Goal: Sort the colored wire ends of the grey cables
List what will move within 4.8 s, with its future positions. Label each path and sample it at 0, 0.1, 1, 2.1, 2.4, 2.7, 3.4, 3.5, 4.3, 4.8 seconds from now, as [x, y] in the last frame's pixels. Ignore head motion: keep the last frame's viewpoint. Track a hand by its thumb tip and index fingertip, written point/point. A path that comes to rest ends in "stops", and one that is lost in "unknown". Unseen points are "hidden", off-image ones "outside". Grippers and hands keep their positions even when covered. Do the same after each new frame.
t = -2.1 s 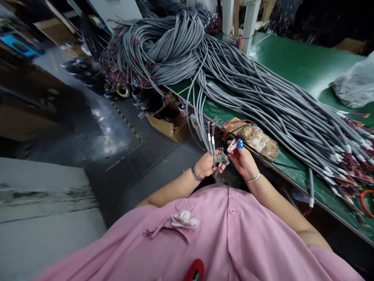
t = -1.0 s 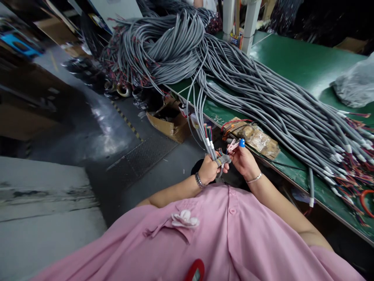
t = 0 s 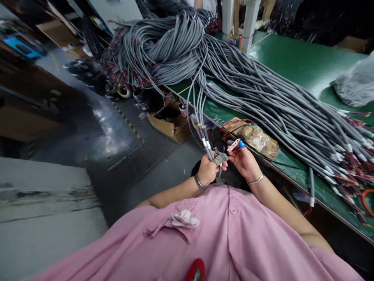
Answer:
bunch of grey cables with colored wire ends: [209, 151] [208, 149] [211, 151] [213, 164] [196, 158] [206, 160] [207, 167] [206, 166] [202, 165] [207, 164]
left hand: [225, 154]/[224, 157] [226, 153]/[225, 156] [227, 155]/[226, 159] [226, 169]/[226, 171] [207, 160]/[210, 164] [217, 168]/[216, 171] [225, 177]/[227, 174] [223, 174]/[226, 171] [213, 172]/[218, 167] [227, 173]/[228, 164]
right hand: [241, 141]/[232, 145] [240, 142]/[232, 146] [241, 140]/[234, 145] [231, 161]/[228, 162] [219, 177]/[220, 179] [225, 170]/[226, 171] [226, 163]/[227, 164] [227, 162]/[229, 163] [233, 163]/[234, 163] [219, 172]/[222, 160]

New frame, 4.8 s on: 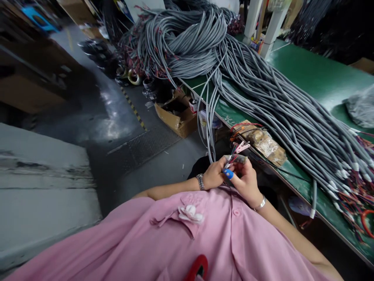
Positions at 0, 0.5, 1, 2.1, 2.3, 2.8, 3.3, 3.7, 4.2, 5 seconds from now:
left hand: [233, 173]/[234, 165] [220, 166]/[220, 160] [233, 166]/[237, 157] [231, 162]/[230, 169] [230, 162]/[229, 167] [228, 160]/[228, 164] [231, 163]/[229, 171] [234, 170]/[230, 176] [229, 162]/[228, 169] [231, 165]/[228, 172]
right hand: [227, 172]/[231, 160] [242, 167]/[241, 161] [235, 169]/[233, 174] [235, 162]/[235, 165] [235, 163]/[236, 165] [233, 166]/[234, 168] [235, 165]/[236, 166] [236, 164]/[237, 169] [236, 166]/[236, 169] [248, 156]/[247, 160]

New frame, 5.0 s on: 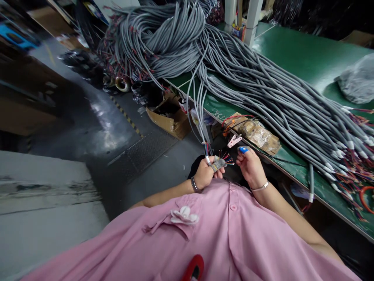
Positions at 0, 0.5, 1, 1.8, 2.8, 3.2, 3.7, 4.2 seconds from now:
bunch of grey cables with colored wire ends: [208, 158] [212, 147] [213, 147] [210, 150] stops
left hand: [224, 160]/[223, 168] [226, 155]/[226, 161] [226, 153]/[226, 158] [226, 155]/[225, 162] [226, 156]/[225, 163] [225, 152]/[225, 159] [226, 153]/[225, 159] [223, 151]/[225, 157]
right hand: [241, 149]/[241, 153] [243, 138]/[233, 143] [240, 136]/[235, 141] [240, 138]/[234, 143] [248, 136]/[234, 142] [242, 137]/[234, 141] [245, 136]/[235, 142] [242, 137]/[234, 142]

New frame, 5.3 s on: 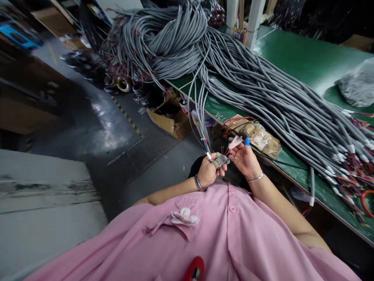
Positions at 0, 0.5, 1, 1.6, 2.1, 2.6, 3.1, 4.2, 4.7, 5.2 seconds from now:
bunch of grey cables with colored wire ends: [209, 155] [209, 154] [210, 153] [212, 161] [219, 165] [213, 159] [209, 159] stops
left hand: [225, 158]/[225, 162] [225, 154]/[226, 158] [225, 155]/[226, 159] [229, 166]/[226, 172] [233, 173]/[228, 177] [229, 162]/[228, 169] [225, 161]/[227, 166] [223, 158]/[223, 164] stops
right hand: [246, 139]/[235, 144] [244, 140]/[234, 146] [244, 138]/[235, 143] [234, 156]/[232, 163] [228, 166]/[230, 167] [230, 160]/[232, 163] [225, 156]/[227, 159] stops

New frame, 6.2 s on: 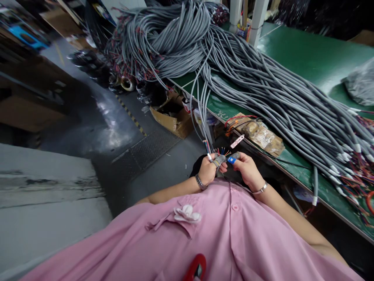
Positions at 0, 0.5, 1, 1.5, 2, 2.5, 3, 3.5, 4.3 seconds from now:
bunch of grey cables with colored wire ends: [209, 156] [207, 156] [212, 148] [212, 145] [214, 146] [211, 148] stops
right hand: [229, 159]/[233, 162] [234, 160]/[236, 162] [240, 142]/[234, 147] [243, 140]/[236, 146] [243, 137]/[236, 143] [250, 137]/[236, 145] [245, 136]/[236, 142] [250, 135]/[236, 143] [243, 136]/[236, 140]

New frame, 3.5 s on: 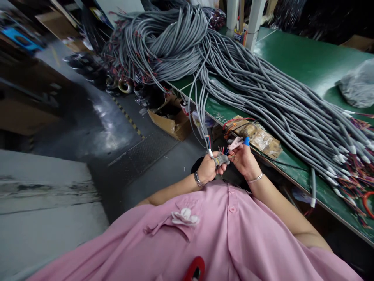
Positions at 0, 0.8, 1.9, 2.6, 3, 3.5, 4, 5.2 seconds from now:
bunch of grey cables with colored wire ends: [210, 152] [209, 153] [215, 164] [214, 163] [209, 160] [209, 150] [212, 149] [211, 153]
left hand: [226, 157]/[226, 162] [224, 154]/[225, 158] [229, 170]/[226, 175] [228, 167]/[226, 172] [224, 161]/[223, 167] [225, 155]/[225, 158] [227, 156]/[227, 158] [226, 153]/[227, 158]
right hand: [248, 138]/[234, 146] [242, 139]/[235, 142] [226, 161]/[228, 164] [226, 162]/[228, 163] [229, 158]/[230, 161] [239, 142]/[235, 148] [244, 137]/[235, 145] [243, 139]/[235, 144]

